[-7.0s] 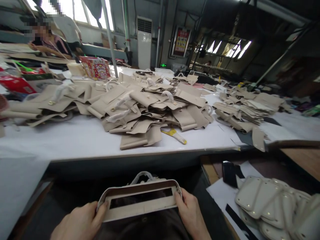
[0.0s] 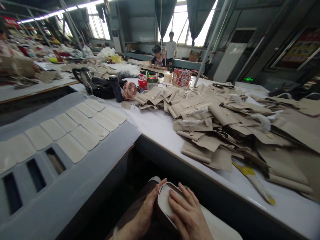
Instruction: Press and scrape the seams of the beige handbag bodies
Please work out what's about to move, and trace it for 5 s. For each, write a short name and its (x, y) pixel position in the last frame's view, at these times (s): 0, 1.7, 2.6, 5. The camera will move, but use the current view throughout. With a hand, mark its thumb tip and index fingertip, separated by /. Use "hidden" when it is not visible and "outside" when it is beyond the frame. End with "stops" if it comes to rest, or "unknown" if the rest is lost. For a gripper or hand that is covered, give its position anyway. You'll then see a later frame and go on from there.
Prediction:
beige handbag body: (193, 217) (198, 219) (198, 213) (196, 217)
cream rounded base panel: (195, 219) (201, 225) (201, 220) (193, 218)
left hand: (156, 186)/(165, 181) (157, 190)/(163, 185) (164, 187)/(168, 185) outside

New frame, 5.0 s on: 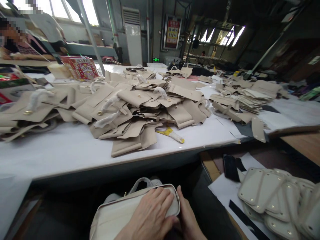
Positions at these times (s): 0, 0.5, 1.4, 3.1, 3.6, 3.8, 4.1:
beige handbag body: (135, 210) (131, 210) (128, 207) (137, 205) (137, 204) (137, 206) (136, 211)
cream rounded base panel: (133, 215) (128, 214) (126, 212) (140, 209) (139, 209) (139, 210) (136, 214)
left hand: (175, 220)/(175, 203) (164, 210)/(172, 205) (164, 215)/(170, 204) (146, 199)/(158, 188) (152, 202)/(162, 189) (155, 203)/(162, 191) (157, 206)/(162, 192)

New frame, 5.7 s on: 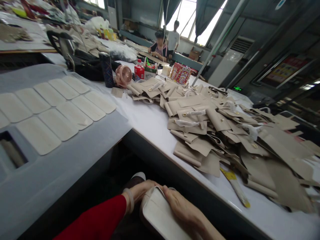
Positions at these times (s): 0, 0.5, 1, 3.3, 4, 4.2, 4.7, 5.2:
beige handbag body: (167, 217) (172, 223) (183, 228) (175, 227) (181, 233) (181, 232) (182, 233) (183, 229)
cream rounded base panel: (165, 221) (169, 227) (181, 235) (173, 225) (179, 233) (179, 232) (182, 233) (183, 230)
right hand: (164, 186)/(155, 194) (167, 196)/(159, 187) (203, 232)/(190, 215) outside outside outside outside outside

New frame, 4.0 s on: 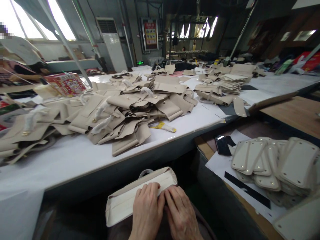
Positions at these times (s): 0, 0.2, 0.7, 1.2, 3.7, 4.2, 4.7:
beige handbag body: (141, 195) (141, 195) (140, 195) (139, 193) (151, 189) (150, 186) (153, 179)
cream rounded base panel: (139, 198) (139, 197) (140, 195) (139, 194) (152, 192) (151, 188) (155, 181)
left hand: (159, 192)/(160, 193) (156, 196)/(156, 200) (146, 201)/(146, 206) (129, 210)/(129, 213) (178, 152)/(183, 177) (185, 163)/(177, 186) (183, 165)/(174, 186)
right hand: (172, 207)/(166, 192) (168, 209)/(164, 194) (156, 216)/(151, 201) (139, 226)/(135, 210) unknown

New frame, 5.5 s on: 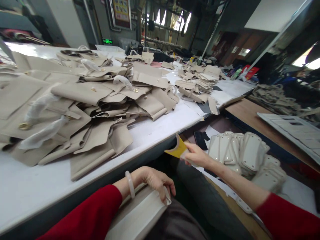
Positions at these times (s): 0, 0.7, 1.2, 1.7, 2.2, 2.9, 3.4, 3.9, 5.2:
beige handbag body: (138, 213) (140, 210) (140, 208) (141, 207) (139, 212) (141, 214) (142, 212) (139, 218) (141, 209)
yellow scraper tool: (182, 151) (179, 215) (174, 216) (168, 214) (157, 214) (169, 180) (164, 179) (158, 178) (169, 176)
left hand: (165, 212)/(174, 198) (170, 208)/(177, 194) (169, 206)/(177, 190) (166, 205)/(177, 184) (167, 199)/(179, 175) (160, 184)/(164, 184) (158, 183)/(158, 195) (158, 185)/(156, 198) (158, 186)/(150, 166)
right hand: (181, 156)/(178, 154) (177, 207)/(178, 215) (169, 206)/(170, 216) (164, 204)/(166, 217) (156, 195)/(153, 217) (161, 173)/(154, 185) unknown

